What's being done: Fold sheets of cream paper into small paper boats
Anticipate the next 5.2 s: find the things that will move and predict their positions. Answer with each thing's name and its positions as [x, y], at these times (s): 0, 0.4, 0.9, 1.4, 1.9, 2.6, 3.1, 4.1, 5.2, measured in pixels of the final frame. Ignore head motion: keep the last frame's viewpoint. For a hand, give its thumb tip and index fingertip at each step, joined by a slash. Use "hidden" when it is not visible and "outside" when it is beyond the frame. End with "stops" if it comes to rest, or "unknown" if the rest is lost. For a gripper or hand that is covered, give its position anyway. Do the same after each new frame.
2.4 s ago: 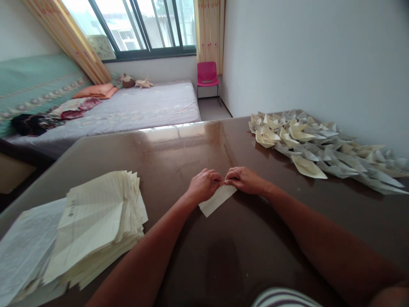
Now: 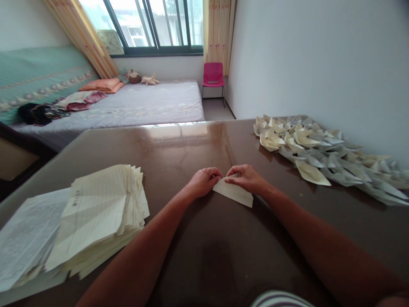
folded cream paper: [233, 190] [233, 191] [233, 195] [232, 197] [220, 184] [219, 181] [217, 181] stops
left hand: [219, 178]/[222, 180] [221, 179]/[220, 181] [221, 179]/[219, 183] [221, 181]/[218, 184] [212, 161]/[213, 170] [213, 204]/[212, 178] [199, 188]/[204, 185] [203, 188]/[206, 191] [203, 179]/[204, 180]
right hand: [226, 180]/[228, 179] [225, 179]/[225, 177] [224, 181]/[224, 183] [225, 181]/[223, 182] [227, 173]/[226, 175] [234, 176]/[229, 177] [236, 178]/[228, 179] [232, 186]/[227, 186] [228, 179]/[233, 182]

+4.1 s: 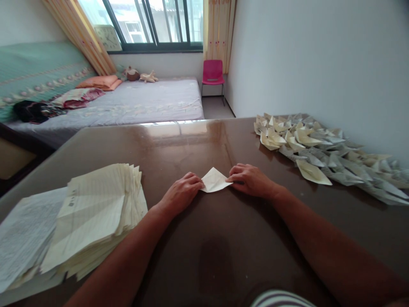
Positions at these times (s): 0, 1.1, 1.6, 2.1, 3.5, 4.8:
left hand: [203, 188]/[207, 191] [203, 178]/[204, 179] [204, 179]/[204, 177] [209, 190]/[217, 181] [210, 193]/[218, 181] [207, 184]/[210, 178]
right hand: [233, 185]/[228, 185] [228, 178]/[233, 181] [228, 178]/[234, 182] [228, 178]/[233, 181] [231, 187]/[228, 189] [224, 184]/[220, 183]

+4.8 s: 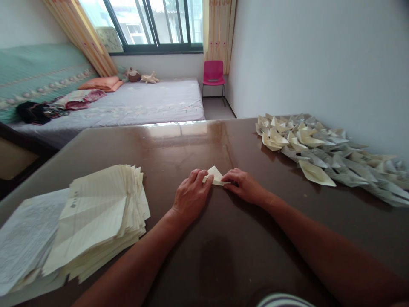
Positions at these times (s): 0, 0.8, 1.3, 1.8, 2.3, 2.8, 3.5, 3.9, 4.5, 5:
folded cream paper: [216, 177] [216, 182] [218, 185] [220, 187] [217, 187] [217, 188] [211, 184] [216, 187] [215, 188] [215, 195]
left hand: [208, 186]/[212, 179] [217, 197]/[218, 193] [220, 193]/[220, 185] [216, 190]/[219, 183] [213, 185]/[216, 182] [217, 190]/[216, 186] [210, 184]/[209, 181] [216, 188]/[221, 185] [215, 186]/[215, 188] [216, 191]/[215, 194]
right hand: [226, 186]/[222, 184] [225, 188]/[225, 181] [225, 187]/[226, 188] [226, 184]/[226, 180] [224, 184]/[220, 185] [225, 182]/[223, 182] [222, 184]/[216, 180] [221, 186]/[221, 188] [220, 187]/[222, 189] [218, 194]/[221, 196]

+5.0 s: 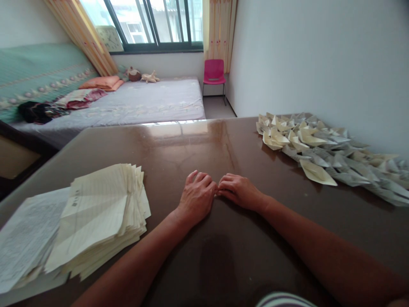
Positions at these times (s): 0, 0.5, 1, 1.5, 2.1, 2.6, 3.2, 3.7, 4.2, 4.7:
folded cream paper: [216, 194] [214, 173] [221, 181] [221, 184] [221, 186] [222, 185] [219, 188] [222, 192] [224, 193] [225, 194]
left hand: [217, 190]/[215, 193] [204, 175]/[204, 173] [211, 181]/[211, 184] [213, 182]/[212, 181] [209, 179]/[211, 180] [214, 183]/[215, 184] [214, 185]/[210, 190] [218, 188]/[213, 193] [219, 190]/[213, 194] [220, 192]/[215, 194]
right hand: [219, 193]/[221, 195] [229, 175]/[228, 180] [222, 182]/[221, 165] [225, 179]/[221, 179] [225, 179]/[222, 179] [226, 178]/[223, 179] [219, 189]/[214, 181] [220, 188]/[222, 189] stops

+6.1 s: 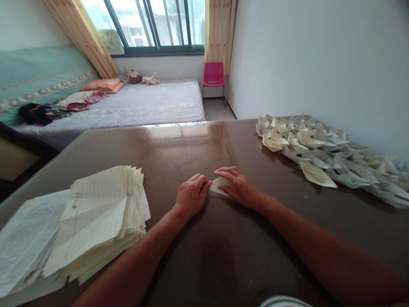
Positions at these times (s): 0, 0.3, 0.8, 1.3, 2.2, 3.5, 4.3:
left hand: [211, 182]/[208, 188] [211, 182]/[206, 190] [211, 183]/[212, 182] [212, 184]/[214, 180] [218, 192]/[220, 176] [215, 195]/[220, 172] [209, 194]/[213, 190]
right hand: [221, 187]/[214, 174] [220, 189]/[213, 177] [220, 193]/[215, 169] [220, 193]/[214, 172] [222, 195]/[213, 178] [223, 188]/[219, 185] [228, 186]/[221, 183]

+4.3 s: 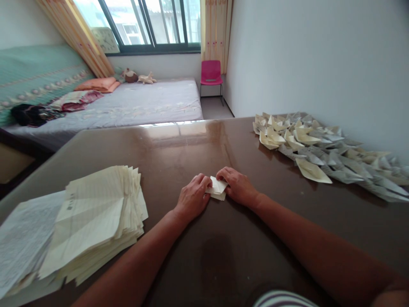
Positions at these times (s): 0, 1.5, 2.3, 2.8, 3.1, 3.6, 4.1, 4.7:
left hand: [207, 193]/[211, 189] [214, 199]/[220, 194] [213, 197]/[217, 194] [212, 197]/[213, 196] [206, 191]/[206, 192] [203, 192]/[209, 193] [199, 190]/[204, 194] [207, 193]/[211, 186]
right hand: [226, 185]/[219, 181] [225, 188]/[222, 188] [224, 191]/[212, 185] [228, 187]/[219, 188] [226, 194]/[220, 190] [227, 193]/[224, 194] [226, 191]/[225, 192] [224, 195]/[221, 187]

